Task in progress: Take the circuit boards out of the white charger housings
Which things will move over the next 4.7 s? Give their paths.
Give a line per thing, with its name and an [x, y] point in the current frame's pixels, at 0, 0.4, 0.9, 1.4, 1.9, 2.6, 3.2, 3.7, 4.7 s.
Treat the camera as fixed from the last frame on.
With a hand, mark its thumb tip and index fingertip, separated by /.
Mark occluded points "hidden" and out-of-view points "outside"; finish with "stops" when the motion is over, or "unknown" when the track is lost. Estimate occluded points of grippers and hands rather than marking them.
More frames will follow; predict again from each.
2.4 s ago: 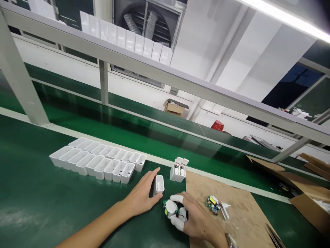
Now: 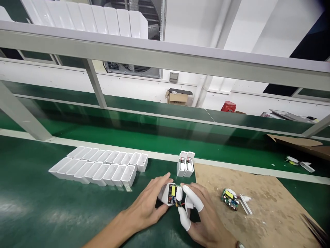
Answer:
white charger housing: [167, 194] [166, 195] [164, 197] [162, 198] [169, 196] [170, 195] [171, 196] [176, 198] [165, 170]
circuit board with plug cap: [175, 195] [172, 196] [168, 196] [165, 196] [168, 195] [169, 193] [168, 193] [167, 182] [165, 166]

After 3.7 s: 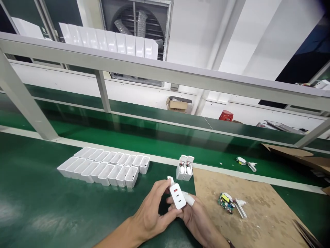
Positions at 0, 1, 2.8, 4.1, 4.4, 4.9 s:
white charger housing: [177, 196] [166, 172] [175, 171] stops
circuit board with plug cap: [169, 182] [167, 168] [176, 168] stops
white charger housing: [144, 165] [144, 165] [143, 164] [158, 186] [161, 188] [162, 193]
circuit board with plug cap: [241, 161] [241, 161] [197, 182] [176, 199] [177, 187] [170, 192]
left hand: [174, 206]/[172, 181] [167, 178]/[163, 160] [144, 168]/[145, 167] [158, 193]/[157, 169] [158, 196]/[160, 171] [158, 198]/[164, 174]
right hand: [181, 194]/[173, 194] [180, 204]/[178, 191] [203, 183]/[197, 182] [187, 210]/[176, 194] [187, 200]/[183, 183] [184, 207]/[178, 187]

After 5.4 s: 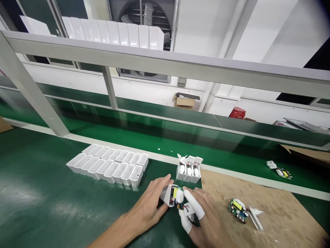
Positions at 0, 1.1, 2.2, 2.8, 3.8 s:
white charger housing: [168, 195] [174, 200] [175, 199] [176, 213] [177, 172]
circuit board with plug cap: [176, 196] [175, 197] [172, 197] hidden [175, 167]
white charger with board inside: [196, 174] [196, 174] [196, 174] [196, 174] [201, 178]
left hand: [164, 200]/[170, 176] [169, 206]/[172, 178] [167, 197]/[169, 179] [181, 223]/[173, 189] [178, 177]/[170, 157]
right hand: [191, 210]/[186, 191] [179, 211]/[172, 196] [178, 209]/[171, 197] [181, 200]/[172, 205] [198, 185]/[200, 172]

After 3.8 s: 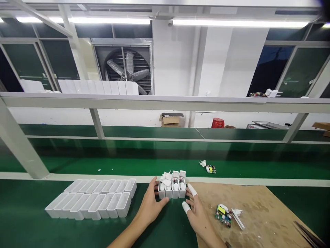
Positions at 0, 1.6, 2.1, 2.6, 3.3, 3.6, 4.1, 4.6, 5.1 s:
white charger housing: [169, 190] hidden hidden [114, 153] stops
white charger housing: [162, 190] hidden hidden hidden [114, 154] stops
white charger housing: [130, 187] [130, 187] [130, 187] [130, 187] [130, 187] [142, 193] [163, 204] [163, 199] [163, 208]
circuit board with plug cap: [210, 169] [210, 169] [220, 171] [238, 176] [194, 202] [189, 205] [188, 203] [179, 203] [173, 192]
white charger with board inside: [176, 189] [118, 153] stops
white charger with board inside: [183, 189] [123, 152] stops
left hand: [165, 196]/[157, 177] [173, 151]/[161, 144] unknown
right hand: [185, 200]/[187, 186] [175, 201]/[174, 195] unknown

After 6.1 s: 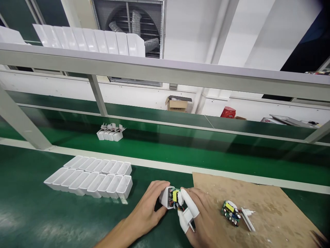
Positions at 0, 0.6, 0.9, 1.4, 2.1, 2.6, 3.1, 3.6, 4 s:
white charger housing: [167, 197] [168, 198] [169, 197] [169, 198] [176, 201] stops
left hand: [163, 203]/[171, 186] [164, 203]/[173, 186] [166, 202]/[173, 185] [166, 203]/[173, 186] [168, 203]/[171, 180] [172, 206]/[169, 178] [169, 202]/[170, 180] [174, 213]/[167, 179] [174, 212]/[170, 184]
right hand: [192, 213]/[182, 190] [193, 215]/[182, 191] [193, 217]/[182, 192] [194, 217]/[182, 192] [182, 210]/[173, 198] [182, 211]/[173, 204] [179, 210]/[175, 203] [179, 204]/[176, 194] [182, 197]/[173, 197]

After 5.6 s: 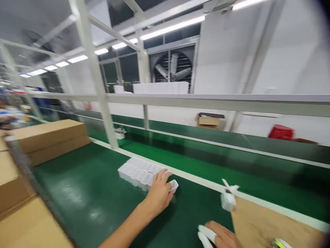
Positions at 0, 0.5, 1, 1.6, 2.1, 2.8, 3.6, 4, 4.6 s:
white charger housing: [173, 186] [182, 190] [192, 193] [191, 200] [194, 203] [195, 206] [196, 208] [199, 212] [202, 210]
circuit board with plug cap: [281, 244] [283, 242] [218, 215] [209, 217] [204, 202] [205, 204] [206, 204] [205, 208] [200, 204]

